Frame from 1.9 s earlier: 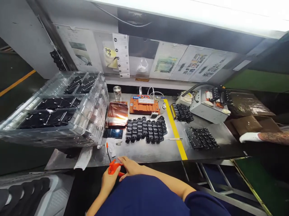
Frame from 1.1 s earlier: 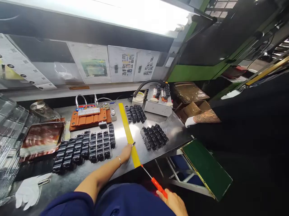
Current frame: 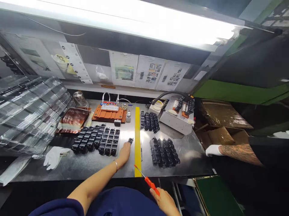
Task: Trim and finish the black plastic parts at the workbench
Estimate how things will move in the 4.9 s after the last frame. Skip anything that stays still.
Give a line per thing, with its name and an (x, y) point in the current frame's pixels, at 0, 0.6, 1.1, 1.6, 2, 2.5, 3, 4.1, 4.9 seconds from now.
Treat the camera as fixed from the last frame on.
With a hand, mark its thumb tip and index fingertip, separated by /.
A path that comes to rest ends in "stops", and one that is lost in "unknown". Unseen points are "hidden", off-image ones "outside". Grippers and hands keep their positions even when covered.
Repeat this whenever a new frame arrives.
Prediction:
red air blow gun: (150, 183) (100, 204) outside outside outside outside outside (133, 190) hidden
black plastic part: (130, 144) (57, 208) outside outside outside outside outside (126, 145) (126, 145)
black plastic part: (116, 142) (116, 142) (116, 142) (116, 142) (116, 142) (116, 142) (116, 142) (115, 138) outside
left hand: (127, 150)/(130, 143) (57, 200)/(64, 201) outside outside outside outside outside (122, 143)/(121, 136) (62, 215)/(65, 206)
right hand: (151, 187)/(153, 197) (99, 205)/(115, 202) outside outside outside outside outside (134, 196)/(140, 202) unknown

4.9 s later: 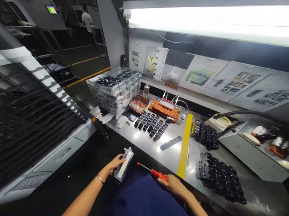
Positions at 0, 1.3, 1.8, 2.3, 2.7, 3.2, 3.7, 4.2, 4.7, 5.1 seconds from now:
red air blow gun: hidden (109, 169) (113, 165) (125, 158) (156, 176) (177, 186) (176, 180) (151, 170) (127, 158) (125, 164)
black plastic part: (124, 165) (89, 156) (95, 155) (102, 161) (131, 153) (170, 140) stops
black plastic part: (160, 132) (160, 132) (160, 132) (160, 132) (160, 132) (160, 132) (160, 132) (122, 160) (99, 162) (95, 166)
left hand: (127, 160)/(126, 156) (86, 149)/(87, 150) (94, 147)/(94, 148) (104, 156)/(103, 153) (134, 156)/(133, 149) (181, 147)/(179, 142) (159, 138)/(163, 134) (127, 156)/(126, 154) (100, 160)/(100, 161) (96, 163)/(96, 159)

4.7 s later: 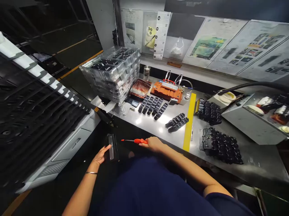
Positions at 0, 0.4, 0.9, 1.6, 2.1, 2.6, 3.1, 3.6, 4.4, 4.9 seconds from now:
red air blow gun: (139, 141) (138, 146) (136, 153) (159, 151) (184, 158) (187, 156) (165, 150) (141, 149) (135, 151) (142, 143)
black plastic part: (112, 147) (109, 151) (117, 143) (128, 147) (172, 114) (173, 120) stops
black plastic part: (161, 111) (161, 111) (161, 111) (161, 111) (161, 111) (163, 111) (132, 143) (112, 150) (117, 140) (118, 145)
left hand: (113, 146)/(113, 146) (109, 148)/(109, 145) (118, 136)/(117, 135) (133, 142)/(133, 139) (174, 116)/(172, 110) (166, 115)/(167, 110) (136, 140)/(135, 140) (111, 153)/(113, 147) (118, 135)/(116, 132) (120, 142)/(118, 138)
right hand: (138, 148)/(147, 150) (137, 149)/(147, 153) (137, 157)/(145, 156) (160, 154)/(167, 160) (187, 161)/(189, 167) (190, 159)/(191, 164) (168, 151)/(174, 156) (142, 153)/(150, 154) (135, 156)/(145, 157) (141, 147)/(149, 150)

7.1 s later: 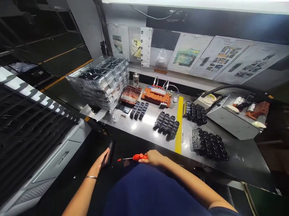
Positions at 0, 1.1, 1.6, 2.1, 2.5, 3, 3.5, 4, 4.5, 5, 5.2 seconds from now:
red air blow gun: (138, 157) (129, 158) (139, 149) (162, 155) (171, 156) (160, 149) (133, 153) (130, 160) (150, 151) (146, 150) (151, 148)
black plastic part: hidden (111, 150) (116, 154) (148, 124) (155, 118) stops
black plastic part: (144, 110) (144, 110) (144, 110) (144, 110) (144, 111) (135, 140) (121, 148) (104, 156) (115, 155) (118, 145) (119, 152)
right hand: (138, 161)/(148, 162) (128, 161)/(138, 161) (139, 152)/(147, 155) (163, 158)/(168, 163) (172, 158)/(176, 165) (160, 153)/(167, 158) (133, 159)/(143, 161) (130, 164)/(140, 167) (148, 154)/(154, 159) (147, 153)/(155, 160) (151, 151)/(159, 157)

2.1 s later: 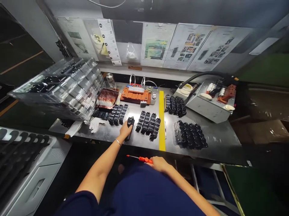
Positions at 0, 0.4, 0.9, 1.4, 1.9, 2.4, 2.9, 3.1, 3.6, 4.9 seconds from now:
red air blow gun: (144, 160) (153, 158) (140, 154) (110, 168) (109, 176) (131, 158) (126, 160) (130, 156) (143, 154) (107, 175)
black plastic part: (129, 128) (136, 120) stops
black plastic part: (123, 115) (123, 114) (118, 148) (102, 160) (84, 176) (95, 171) (99, 158) (101, 166) (127, 119) (133, 118)
black plastic part: (117, 115) (117, 115) (117, 115) (117, 115) (117, 115) (117, 115) (117, 115) (117, 115) (117, 115) (80, 175)
left hand: (131, 126)/(128, 122) (130, 116)/(129, 112) (116, 148)/(113, 142) unknown
right hand: (144, 163)/(151, 166) (153, 161)/(159, 166) (140, 159)/(149, 162) (108, 176)/(122, 173) (107, 182)/(121, 180) (128, 164)/(137, 166) (125, 164)/(136, 167) (130, 160)/(140, 163) (143, 158)/(149, 161) (105, 180)/(120, 175)

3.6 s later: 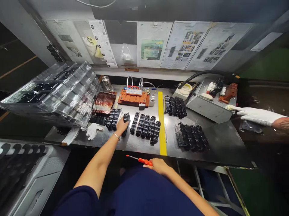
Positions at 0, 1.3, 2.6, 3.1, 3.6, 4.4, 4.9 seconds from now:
red air blow gun: (143, 161) (106, 187) (98, 177) (94, 180) (111, 178) (146, 159) (137, 159)
black plastic part: (125, 123) (131, 122) stops
black plastic part: (116, 119) (79, 185) (79, 190) (76, 194) (85, 187) (126, 120) (126, 121)
black plastic part: (110, 119) (110, 119) (110, 119) (110, 119) (110, 119) (110, 119) (113, 140)
left hand: (129, 123)/(125, 119) (79, 191)/(79, 186) (72, 185)/(76, 181) (71, 189)/(74, 185) (82, 183)/(84, 184) (125, 117)/(122, 113) (112, 148)/(110, 138)
right hand: (143, 166)/(150, 168) (102, 194)/(119, 186) (92, 186)/(109, 180) (89, 188)/(106, 182) (108, 185)/(123, 182) (146, 162)/(152, 166) (138, 163)/(145, 166)

